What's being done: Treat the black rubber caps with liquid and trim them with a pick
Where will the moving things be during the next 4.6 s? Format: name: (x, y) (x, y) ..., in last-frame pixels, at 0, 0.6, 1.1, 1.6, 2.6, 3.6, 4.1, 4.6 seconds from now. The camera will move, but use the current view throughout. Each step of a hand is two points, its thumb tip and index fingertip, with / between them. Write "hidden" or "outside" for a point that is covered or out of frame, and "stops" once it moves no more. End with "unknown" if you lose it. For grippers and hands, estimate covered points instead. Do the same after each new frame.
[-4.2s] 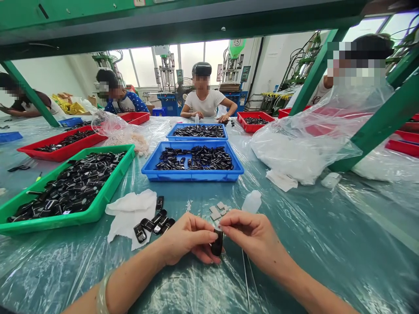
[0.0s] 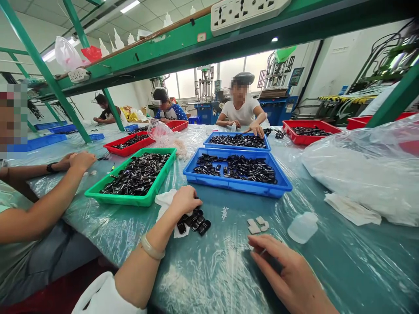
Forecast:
black rubber cap: (196, 208) (245, 234) (252, 243) (254, 244) (254, 235) (264, 251) (265, 254) (266, 255)
small translucent squeeze bottle: (302, 228) (302, 228) (302, 228) (302, 228) (302, 225) (283, 238) stops
left hand: (201, 199)/(197, 200) (252, 220)/(244, 217) (260, 229)/(254, 229) (264, 232)/(262, 251) (267, 248)/(266, 246) (271, 266)/(269, 271) (271, 268)/(268, 275) (272, 270)/(269, 275)
right hand: (254, 249)/(246, 242) (252, 252)/(250, 255) (251, 250)/(254, 265) (253, 246)/(254, 262) (290, 228)/(289, 217) (307, 235)/(274, 217) (301, 232)/(274, 219) (304, 232)/(274, 221)

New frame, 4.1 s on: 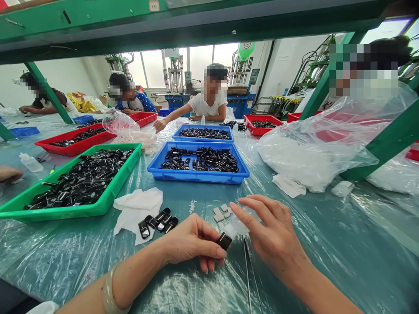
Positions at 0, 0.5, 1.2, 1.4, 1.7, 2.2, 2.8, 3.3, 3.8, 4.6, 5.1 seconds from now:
right hand: (253, 215)/(232, 206) (255, 214)/(232, 209) (258, 215)/(232, 210) (258, 215)/(232, 211) (258, 215)/(231, 210) (258, 217)/(231, 212) stops

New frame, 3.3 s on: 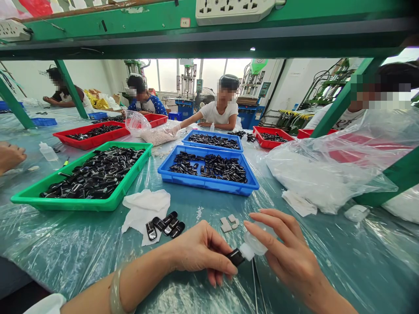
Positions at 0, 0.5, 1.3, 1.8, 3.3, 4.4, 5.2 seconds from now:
small translucent squeeze bottle: (254, 243) (254, 244) (255, 244) (256, 244) (258, 242) (258, 242) (262, 236)
left hand: (240, 273)/(238, 276) (240, 273)/(238, 276) (239, 272)/(238, 276) (241, 274)/(237, 277) (243, 275)/(237, 280) (241, 273)/(239, 278) (241, 284)/(247, 265)
right hand: (270, 233)/(245, 226) (271, 231)/(247, 228) (268, 232)/(247, 228) (267, 233)/(246, 227) (268, 234)/(248, 226) (275, 235)/(246, 226) (270, 229)/(252, 216)

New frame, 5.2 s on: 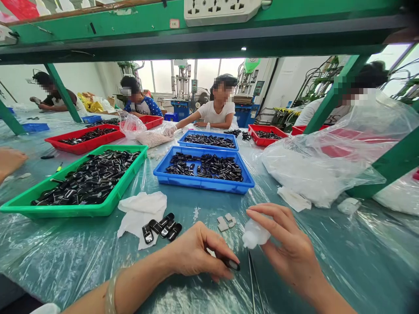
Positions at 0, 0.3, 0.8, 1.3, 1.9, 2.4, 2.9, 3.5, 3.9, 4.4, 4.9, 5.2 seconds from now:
black rubber cap: (231, 263) (231, 264) (229, 255) (229, 256) (230, 257) (228, 261) (225, 241) (223, 234) (224, 236) (229, 246) stops
small translucent squeeze bottle: (255, 234) (256, 227) (252, 237) (250, 241) (251, 237) (262, 216) stops
left hand: (236, 282)/(242, 263) (234, 284)/(244, 264) (234, 274)/(232, 273) (234, 275)/(231, 273) (235, 277)/(234, 271) (236, 281)/(239, 268) (236, 258)/(234, 254) (221, 215)/(231, 242) (222, 219)/(232, 243) (237, 259)/(237, 253) (237, 257)/(236, 254) (236, 256)/(237, 253)
right hand: (264, 226)/(245, 214) (257, 224)/(246, 209) (272, 229)/(246, 218) (266, 230)/(243, 226) (265, 229)/(243, 218) (251, 218)/(251, 209) (255, 213)/(265, 197) (236, 232)/(223, 230) (237, 232)/(227, 230) (240, 231)/(233, 235) (241, 227)/(233, 225) (237, 233)/(232, 232)

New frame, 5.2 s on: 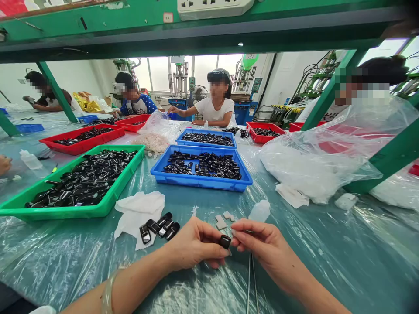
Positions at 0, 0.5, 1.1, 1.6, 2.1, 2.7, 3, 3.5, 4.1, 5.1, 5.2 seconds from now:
black rubber cap: (225, 242) (225, 242) (225, 246) (224, 247) (223, 249) (225, 246) (214, 226) (187, 191) (199, 206) (219, 252) (219, 253)
left hand: (233, 254)/(234, 251) (233, 255)/(234, 255) (235, 257)/(235, 259) (233, 257)/(233, 260) (231, 259)/(224, 266) (232, 256)/(235, 252) (219, 231)/(222, 231) (195, 197)/(196, 200) (205, 214)/(208, 214) (221, 262)/(227, 265) (221, 262)/(227, 266)
right hand: (234, 231)/(229, 230) (234, 234)/(229, 235) (234, 239)/(228, 244) (234, 243)/(221, 243) (232, 244)/(219, 246) (236, 237)/(229, 224) (231, 236)/(226, 233) (206, 226)/(199, 231) (211, 229)/(210, 239) (225, 245)/(232, 257) (224, 245)/(233, 257)

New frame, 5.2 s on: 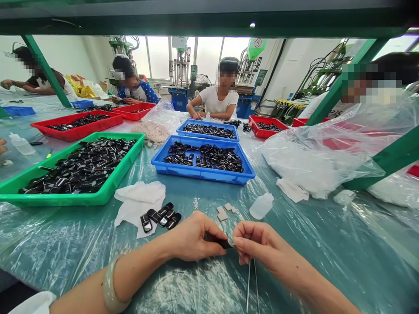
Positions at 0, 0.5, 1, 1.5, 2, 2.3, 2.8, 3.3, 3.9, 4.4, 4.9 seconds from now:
black rubber cap: (223, 243) (223, 245) (222, 243) (221, 244) (222, 243) (222, 244) (223, 241) (226, 242) (208, 206) (118, 156) hidden
left hand: (225, 253)/(231, 256) (223, 254)/(226, 259) (222, 253)/(225, 259) (221, 254)/(222, 261) (221, 250)/(222, 260) (222, 251)/(223, 262) (223, 247)/(224, 259) (229, 254)/(233, 260) (212, 219)/(214, 201) (125, 152)/(125, 151) (130, 156)/(120, 148)
right hand: (231, 236)/(238, 248) (229, 239)/(235, 248) (228, 237)/(228, 241) stops

